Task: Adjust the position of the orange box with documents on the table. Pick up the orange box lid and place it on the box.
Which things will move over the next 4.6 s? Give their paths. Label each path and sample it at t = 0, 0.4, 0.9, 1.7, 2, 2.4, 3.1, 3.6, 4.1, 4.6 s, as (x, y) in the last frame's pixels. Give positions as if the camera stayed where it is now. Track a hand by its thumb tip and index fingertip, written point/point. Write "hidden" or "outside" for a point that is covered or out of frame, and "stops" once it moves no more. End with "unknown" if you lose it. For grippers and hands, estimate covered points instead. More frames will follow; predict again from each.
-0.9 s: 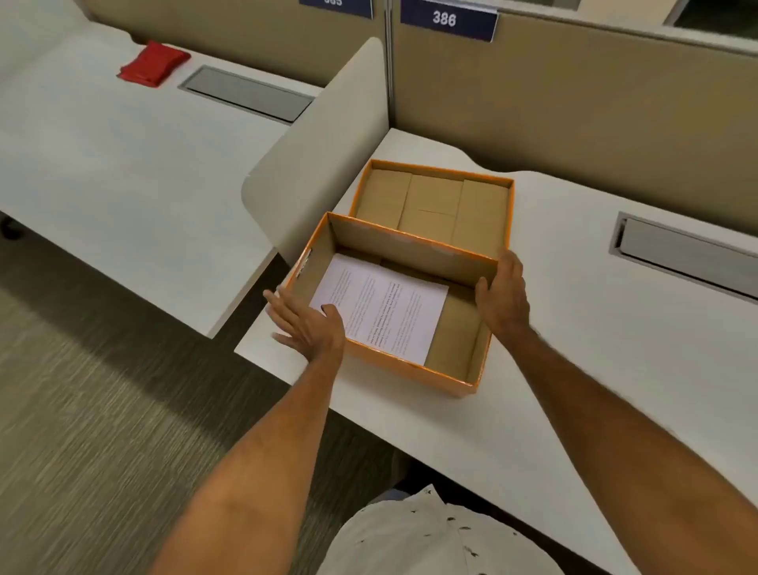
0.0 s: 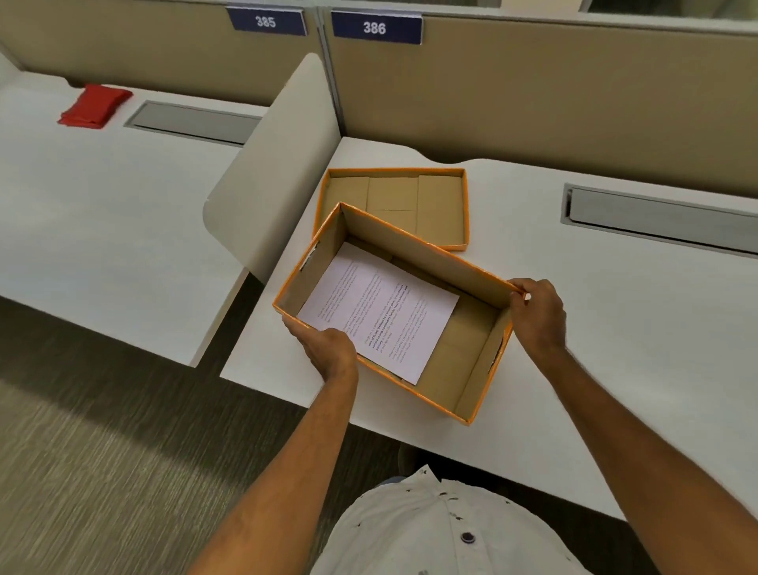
orange cardboard box: (397, 314) (481, 299) (576, 304) (569, 316) (569, 314) (580, 314) stops
orange box lid: (397, 204) (397, 204) (397, 204) (397, 204) (397, 204) (397, 204) (397, 204) (392, 202) (390, 201) (402, 182)
left hand: (333, 323)/(292, 306) (418, 273)/(399, 251) (539, 258)/(542, 232) (534, 259)/(531, 242) (536, 255)/(533, 241) (512, 259)/(492, 247) (362, 228)/(347, 226) (359, 235)/(326, 241) (378, 235)/(362, 233) (389, 205)/(370, 202)
right hand: (523, 295)/(517, 285) (627, 345)/(622, 333) (689, 411)/(689, 401) (665, 408)/(667, 403) (661, 405)/(664, 401) (645, 362)/(689, 354) (460, 222)/(479, 203) (456, 223)/(473, 213) (466, 234)/(464, 225) (472, 220)/(481, 209)

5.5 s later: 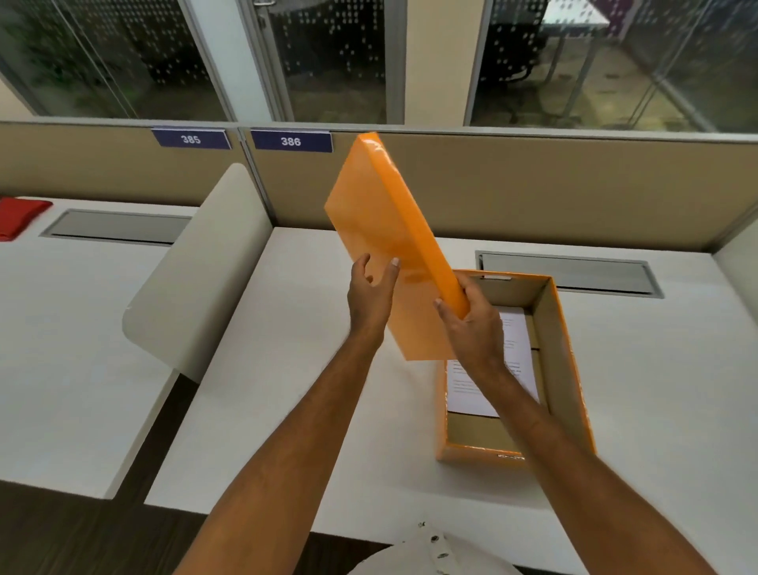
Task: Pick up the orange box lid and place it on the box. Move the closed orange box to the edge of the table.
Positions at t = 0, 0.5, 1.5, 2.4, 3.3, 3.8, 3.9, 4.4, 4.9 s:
orange cardboard box: (512, 368) (512, 368) (512, 368) (495, 465) (500, 465) (598, 424) (617, 419) (692, 389) (693, 383)
orange box lid: (393, 243) (485, 274) (512, 352) (508, 358) (517, 357) (625, 316) (644, 310) (724, 283) (718, 280)
left hand: (393, 255)/(366, 251) (422, 279)/(405, 278) (459, 353)/(457, 348) (455, 361)/(450, 357) (465, 358)/(465, 351) (571, 316)/(566, 311) (596, 309)/(592, 304) (672, 281)/(671, 277) (676, 277)/(669, 274)
right hand: (437, 297)/(458, 273) (565, 315)/(569, 301) (586, 384)/(583, 379) (587, 390)/(576, 384) (596, 386)/(586, 384) (718, 343)/(702, 344) (745, 334)/(727, 337) outside outside

